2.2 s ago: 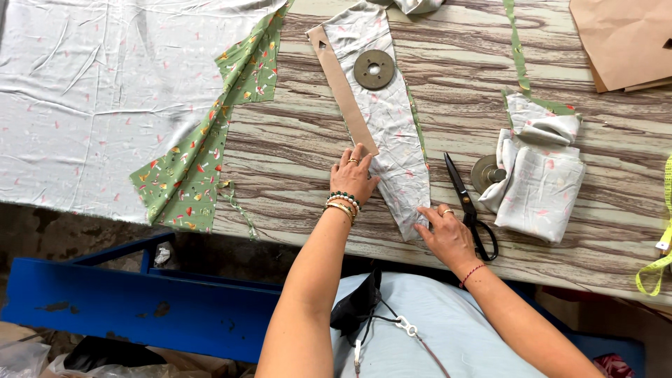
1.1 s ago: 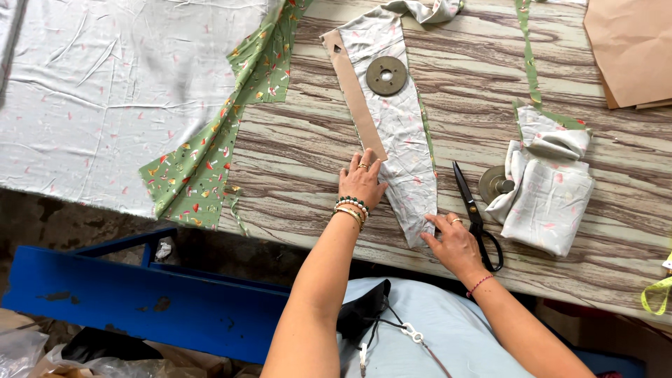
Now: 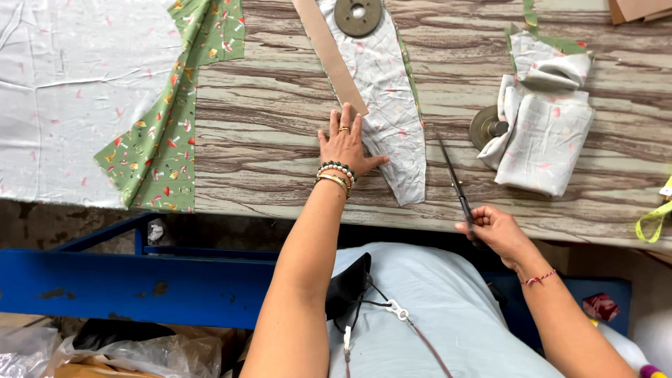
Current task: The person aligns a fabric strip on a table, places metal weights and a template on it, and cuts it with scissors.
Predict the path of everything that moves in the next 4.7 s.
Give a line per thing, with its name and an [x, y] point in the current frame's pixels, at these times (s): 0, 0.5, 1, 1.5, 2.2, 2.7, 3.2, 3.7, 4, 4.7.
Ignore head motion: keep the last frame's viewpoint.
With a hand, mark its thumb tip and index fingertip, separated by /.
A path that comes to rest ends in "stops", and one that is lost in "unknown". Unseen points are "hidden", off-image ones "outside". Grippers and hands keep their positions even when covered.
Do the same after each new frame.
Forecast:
black tailor scissors: [462, 197] [456, 257] [435, 244] [436, 242] [446, 247] [466, 167] stops
wide tapered pale fabric strip: [386, 89] [386, 89] [386, 89] [386, 89] [380, 91] [382, 93] [382, 90] [383, 92] [383, 92] [372, 85]
right hand: [461, 229]/[467, 219] [462, 287]/[470, 288] [435, 276]/[442, 272] [437, 277]/[445, 272] [442, 283]/[448, 275] [459, 209]/[486, 188] [409, 193]/[419, 195] [416, 190]/[420, 193] [422, 185]/[424, 192] [469, 146]/[483, 133]

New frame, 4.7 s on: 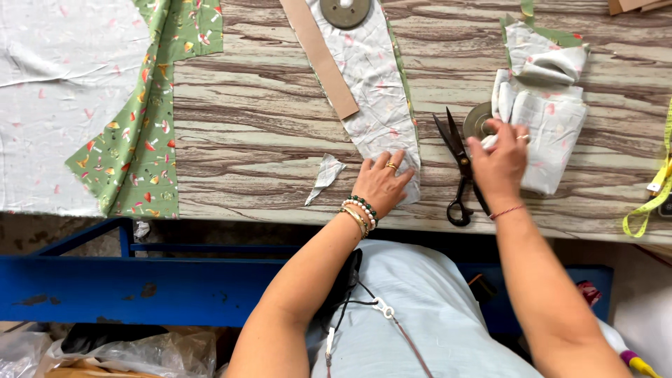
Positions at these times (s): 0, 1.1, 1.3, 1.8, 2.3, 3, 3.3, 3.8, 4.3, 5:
black tailor scissors: [463, 166] [463, 166] [463, 166] [466, 169] [465, 207] [440, 240] [437, 237] [436, 236] [433, 225] [433, 225]
round metal weight with knob: [481, 124] [402, 109] [404, 112] [410, 110] stops
left hand: [404, 194]/[412, 171] [404, 192]/[412, 173] [403, 190]/[411, 173] [390, 193]/[391, 174] [393, 194]/[392, 176] stops
right hand: [468, 144]/[483, 131] [399, 115]/[411, 98] [402, 120]/[412, 103] [462, 217]/[482, 191] [471, 247]/[471, 235] [444, 273]/[454, 272] [440, 267]/[450, 268] [440, 269]/[451, 273] [430, 258]/[447, 261] [431, 256]/[449, 260]

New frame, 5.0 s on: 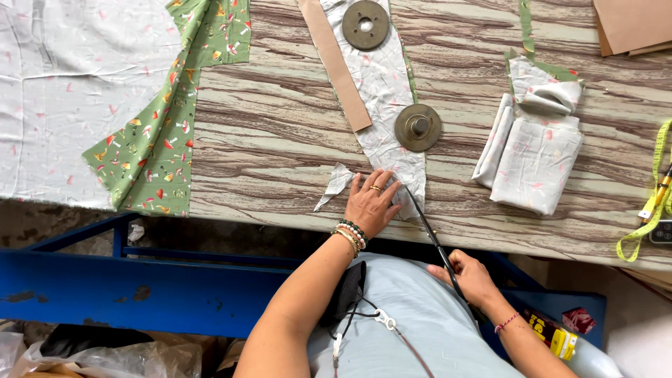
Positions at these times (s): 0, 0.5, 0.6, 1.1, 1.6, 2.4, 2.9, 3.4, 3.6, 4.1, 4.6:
black tailor scissors: [435, 237] [430, 223] [426, 219] [427, 214] [419, 201] [405, 177] [399, 166] [393, 152] [392, 149] [385, 136] [376, 122]
right hand: [432, 267]/[449, 272] [429, 257]/[446, 261] [425, 252]/[443, 256] [425, 246]/[443, 250] [418, 232]/[437, 237] [401, 210]/[421, 217] [396, 195]/[413, 203] [389, 182]/[408, 190] [390, 181]/[410, 188] [382, 167]/[401, 175] [372, 150]/[393, 160]

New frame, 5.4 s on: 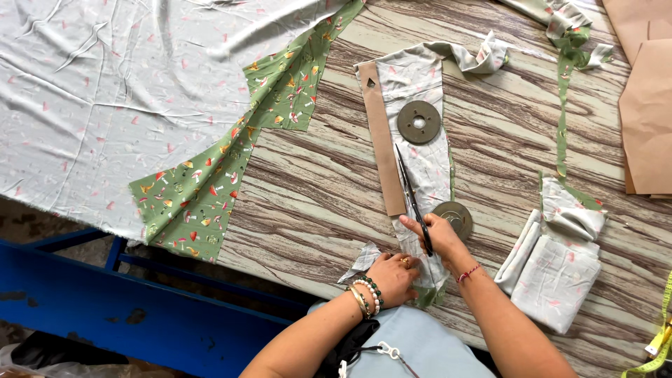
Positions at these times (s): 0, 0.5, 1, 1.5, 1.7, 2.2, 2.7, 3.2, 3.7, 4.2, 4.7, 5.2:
black tailor scissors: [412, 196] [408, 186] [406, 179] [408, 185] [408, 182] [408, 180] [407, 171] [405, 155] [402, 145] [401, 135] [399, 129] [395, 122]
brown cardboard strip template: [382, 140] [382, 140] [382, 140] [382, 144] [378, 147] [368, 148] stops
left hand: [415, 296]/[415, 278] [416, 293]/[412, 277] [405, 276]/[408, 270] [388, 138]/[396, 135] [383, 141]/[386, 138] [394, 177]/[384, 153] stops
right hand: [401, 219]/[419, 233] [397, 209]/[423, 219] [394, 202]/[420, 212] [401, 205]/[416, 220] [401, 206]/[417, 221] [399, 203]/[415, 215] [396, 195]/[412, 208] [393, 177]/[410, 192] [392, 165]/[409, 181] [388, 154]/[406, 169] [389, 149]/[406, 162] [386, 143]/[404, 156]

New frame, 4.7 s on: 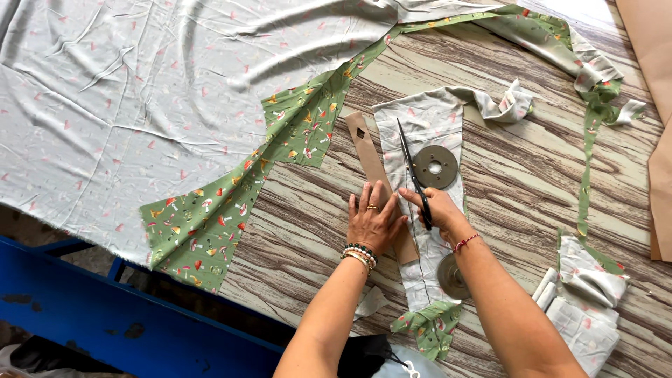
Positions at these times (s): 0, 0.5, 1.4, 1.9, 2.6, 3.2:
black tailor scissors: [413, 173] [409, 166] [407, 152] [423, 169] [522, 264] [526, 275]
brown cardboard strip template: [381, 186] [381, 186] [381, 186] [376, 194] [351, 213] [352, 214]
narrow pale fabric strip: hidden hidden [391, 173] [393, 198] [369, 217] [372, 221]
right hand: [400, 190]/[417, 203] [398, 184]/[415, 197] [393, 162]/[409, 179] [414, 185]/[426, 202] [494, 290]/[517, 285] [398, 311]/[402, 307]

